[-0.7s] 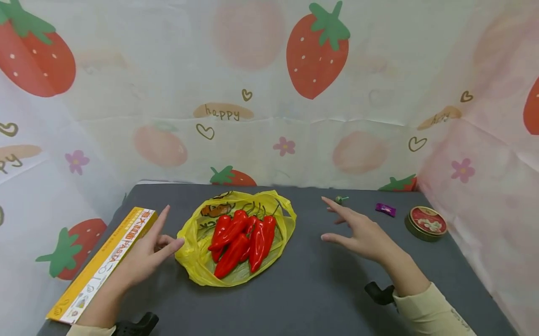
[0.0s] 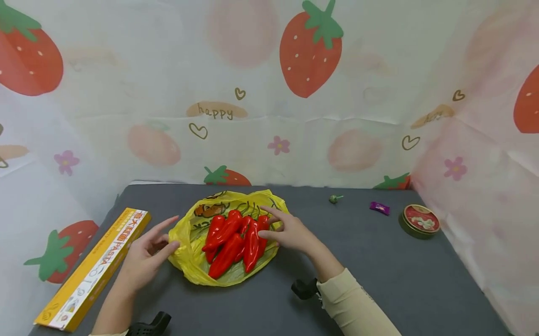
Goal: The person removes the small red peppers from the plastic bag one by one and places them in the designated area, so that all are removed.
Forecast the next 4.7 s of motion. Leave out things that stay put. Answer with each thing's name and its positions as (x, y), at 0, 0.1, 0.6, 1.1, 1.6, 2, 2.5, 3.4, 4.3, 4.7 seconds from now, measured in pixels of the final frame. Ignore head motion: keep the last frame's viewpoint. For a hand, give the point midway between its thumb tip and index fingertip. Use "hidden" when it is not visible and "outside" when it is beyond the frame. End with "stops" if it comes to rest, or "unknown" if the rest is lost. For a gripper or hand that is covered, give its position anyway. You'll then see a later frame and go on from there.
small red pepper: (251, 245) (251, 245) (251, 246) (263, 240) (292, 236) (317, 233) (341, 239) (376, 247) (401, 259) (400, 260)
right hand: (257, 216) (254, 217) (245, 225) (255, 219) (279, 214) (304, 211) (328, 216) (359, 223) (383, 236) (383, 238)

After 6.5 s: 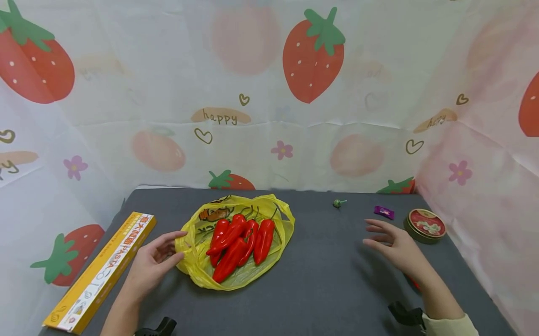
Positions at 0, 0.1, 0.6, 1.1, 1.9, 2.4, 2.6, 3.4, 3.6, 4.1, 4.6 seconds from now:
small red pepper: (264, 242) (264, 242) (264, 242) (264, 242) (264, 242) (264, 242) (264, 242) (263, 242) (264, 242) (267, 244) (280, 244)
right hand: (355, 225) (351, 225) (328, 226) (311, 227) (284, 225) (267, 223) (264, 222) (257, 226) (257, 226) (259, 226) (270, 224)

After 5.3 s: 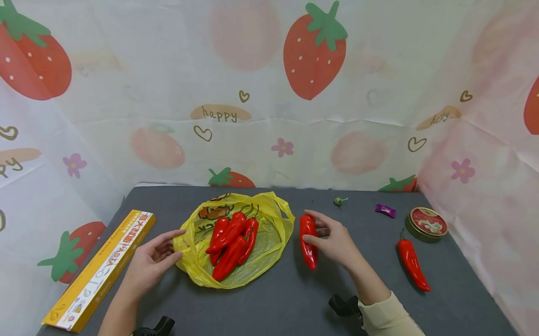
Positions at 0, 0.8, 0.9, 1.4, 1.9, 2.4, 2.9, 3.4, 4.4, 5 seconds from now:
small red pepper: (308, 241) (338, 243) (343, 242) (364, 247) (381, 255) (391, 262) (389, 265) (393, 265) hidden (395, 267)
right hand: (298, 220) (327, 221) (332, 221) (352, 225) (366, 234) (377, 242) (376, 246) (379, 245) (345, 226) (308, 226)

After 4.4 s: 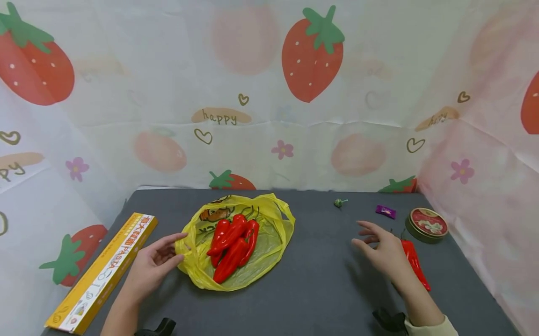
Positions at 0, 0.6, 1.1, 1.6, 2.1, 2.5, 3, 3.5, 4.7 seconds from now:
small red pepper: (231, 259) (231, 259) (231, 259) (231, 259) (231, 259) (231, 259) (230, 261) (239, 256) (283, 243)
right hand: (345, 226) (308, 227) (292, 228) (269, 231) (247, 234) (237, 237) (235, 240) (242, 230) (277, 221)

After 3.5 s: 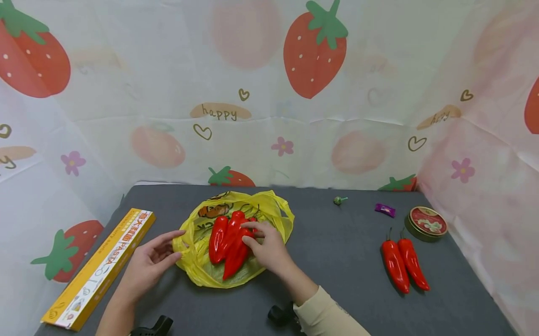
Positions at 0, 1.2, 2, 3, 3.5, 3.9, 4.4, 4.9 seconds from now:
small red pepper: (237, 254) (283, 241) (325, 249) (361, 253) (374, 259) (378, 264) stops
right hand: (241, 228) (276, 218) (314, 224) (346, 230) (358, 236) (359, 241) (360, 242) (357, 235)

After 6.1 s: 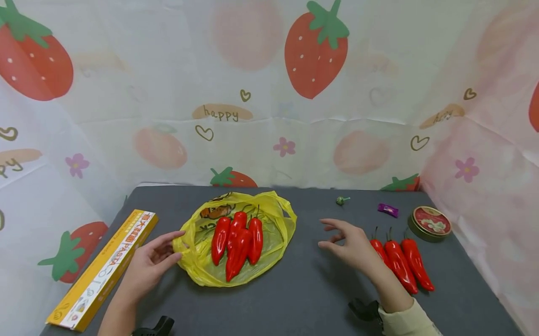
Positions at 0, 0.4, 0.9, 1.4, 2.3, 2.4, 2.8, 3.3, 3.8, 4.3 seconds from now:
small red pepper: (255, 240) (255, 240) (255, 240) (255, 240) (255, 241) (255, 241) (259, 238) (262, 237) (269, 240) (284, 246)
right hand: (313, 228) (295, 225) (275, 221) (256, 220) (249, 228) (250, 228) (255, 226) (261, 222) (264, 222) (275, 224)

